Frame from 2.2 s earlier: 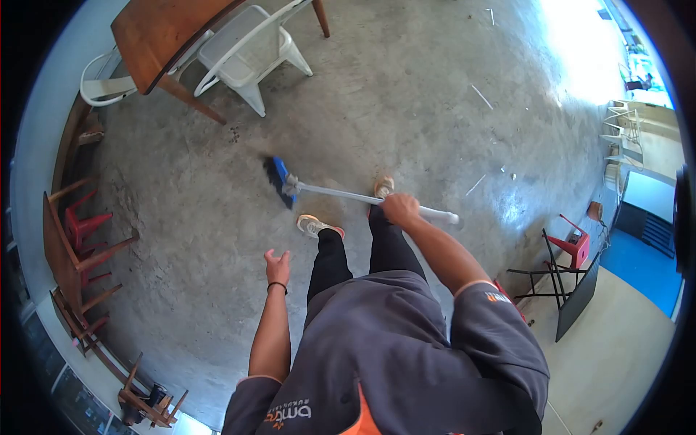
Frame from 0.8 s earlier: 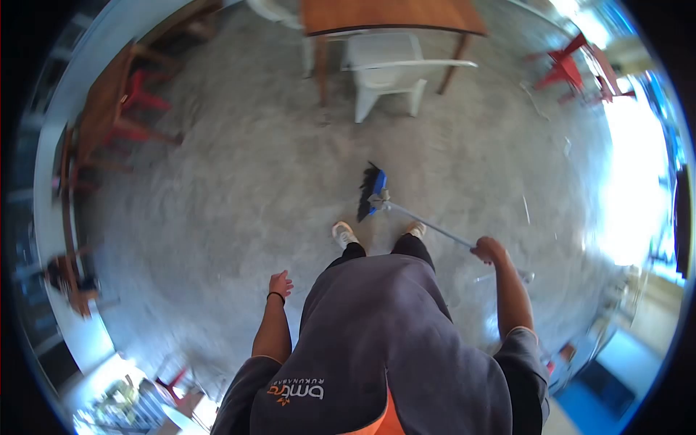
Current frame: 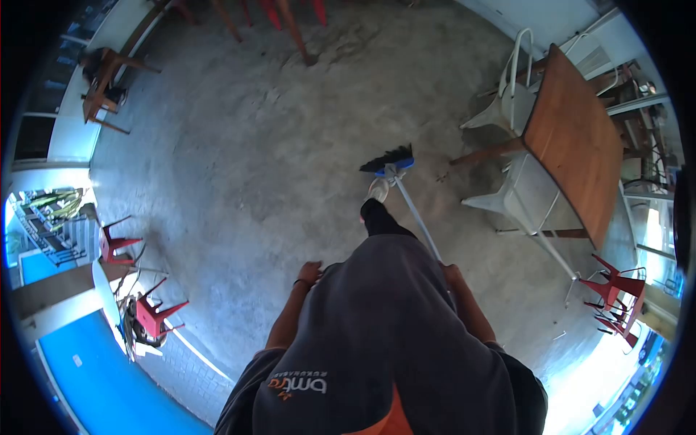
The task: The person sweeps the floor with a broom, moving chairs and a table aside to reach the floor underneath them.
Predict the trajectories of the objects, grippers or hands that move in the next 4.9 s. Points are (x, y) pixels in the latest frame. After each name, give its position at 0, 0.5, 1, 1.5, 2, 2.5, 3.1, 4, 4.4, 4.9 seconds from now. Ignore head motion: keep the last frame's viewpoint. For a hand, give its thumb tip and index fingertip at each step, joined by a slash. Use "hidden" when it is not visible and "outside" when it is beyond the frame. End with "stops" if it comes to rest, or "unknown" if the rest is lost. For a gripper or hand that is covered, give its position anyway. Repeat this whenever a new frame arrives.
blue broom with grey handle: (413, 210) (436, 106) (432, 40) (463, 2) outside outside (438, 7) (456, 4) (429, 67) (387, 95)
left hand: (323, 269)/(321, 264) (307, 173)/(306, 177) (321, 39)/(319, 45) (357, 6)/(355, 11) outside outside outside outside outside (447, 25)/(445, 25)
right hand: (438, 261)/(442, 275) (449, 145)/(449, 159) (432, 61)/(430, 72) (457, 15)/(452, 17) outside outside/(436, 5) outside (441, 3)/(436, 9) (403, 61)/(395, 66) (334, 65)/(318, 69)

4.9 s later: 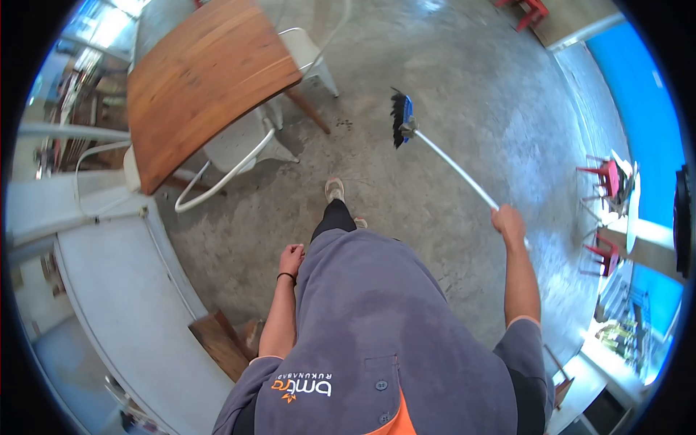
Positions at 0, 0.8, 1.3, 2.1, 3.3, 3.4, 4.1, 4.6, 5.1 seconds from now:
blue broom with grey handle: (455, 165) (437, 111) (407, 44) (491, 84) (464, 5) outside outside outside outside
left hand: (301, 243)/(301, 246) (344, 77)/(339, 82) (329, 47)/(325, 53) (402, 10)/(396, 13) outside outside outside outside outside
right hand: (493, 210)/(502, 216) (452, 140)/(455, 145) (434, 67)/(442, 80) (528, 113)/(538, 127) (487, 14)/(495, 18) (481, 8)/(488, 15) outside (486, 5)/(487, 6) outside

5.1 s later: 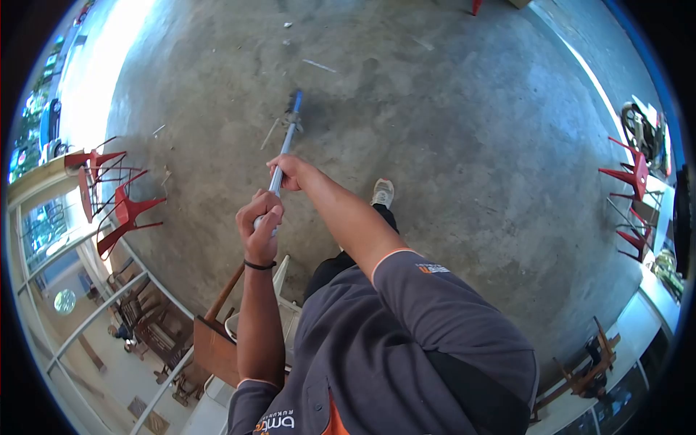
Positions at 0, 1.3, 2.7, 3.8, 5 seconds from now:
blue broom with grey handle: (285, 150) (295, 60) (413, 3) outside outside
left hand: (273, 213)/(273, 222) (233, 68)/(230, 82) outside unknown
right hand: (266, 164)/(273, 166) (275, 88)/(277, 91) (393, 27)/(394, 29) outside outside

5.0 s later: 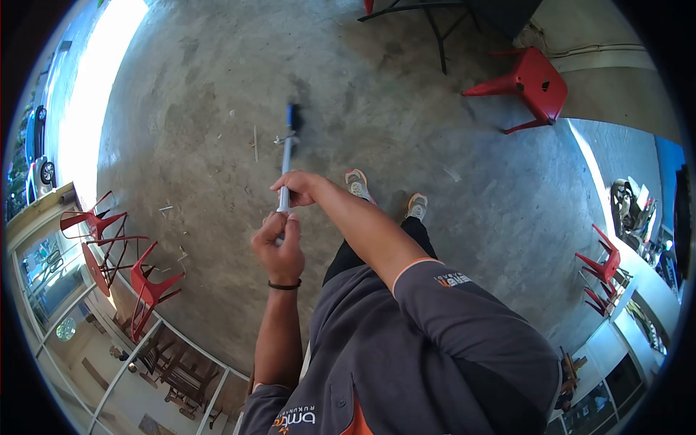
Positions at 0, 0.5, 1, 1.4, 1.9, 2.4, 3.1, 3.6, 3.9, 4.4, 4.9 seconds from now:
blue broom with grey handle: (286, 166) (368, 172) (534, 146) (419, 68) (217, 49) (304, 36) (400, 67) (396, 61) (358, 77) (296, 94) (345, 91)
left hand: (290, 218)/(292, 236) (309, 244)/(314, 269) (520, 134)/(516, 147) (383, 54)/(383, 69) (226, 28)/(217, 47) (326, 118)/(312, 120) (322, 133)/(314, 120) (363, 122)/(356, 100) (331, 116)/(329, 117) (226, 151)/(228, 155) (239, 163)/(243, 159)
right hand: (271, 187)/(279, 188) (327, 178)/(335, 190) (505, 143)/(506, 146) (383, 92)/(387, 94) (216, 89)/(222, 89) (318, 80)/(316, 97) (389, 94)/(391, 99) (387, 74)/(392, 69) (346, 86)/(360, 80) (279, 100)/(281, 101) (325, 99)/(331, 97)

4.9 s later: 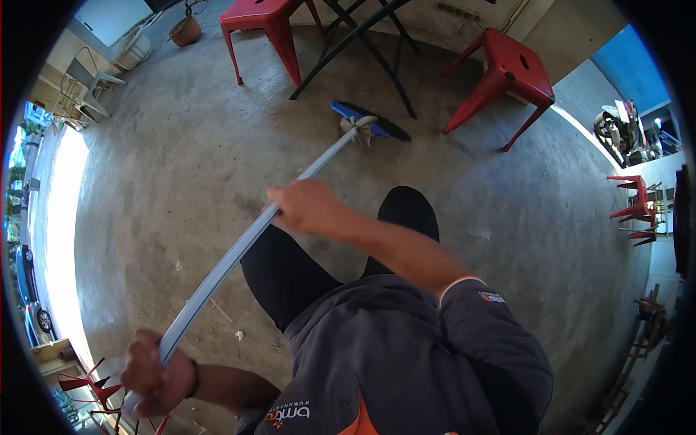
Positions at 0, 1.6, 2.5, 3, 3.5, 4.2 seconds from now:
blue broom with grey handle: (302, 177) hidden (387, 129) (378, 136) (370, 210) (381, 165)

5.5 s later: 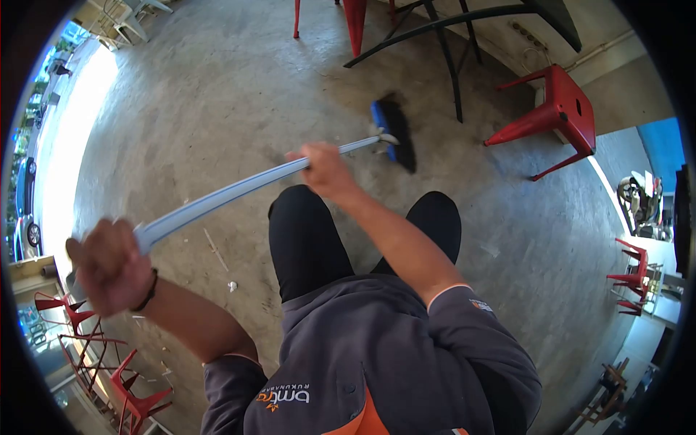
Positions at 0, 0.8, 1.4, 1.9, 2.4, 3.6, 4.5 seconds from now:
blue broom with grey handle: (315, 159) (591, 142) (70, 84) hidden outside outside hidden
right hand: (292, 159)/(310, 162) (485, 206)/(508, 204) (108, 133)/(120, 128) (123, 60)/(145, 52) (217, 37)/(234, 37) outside unknown

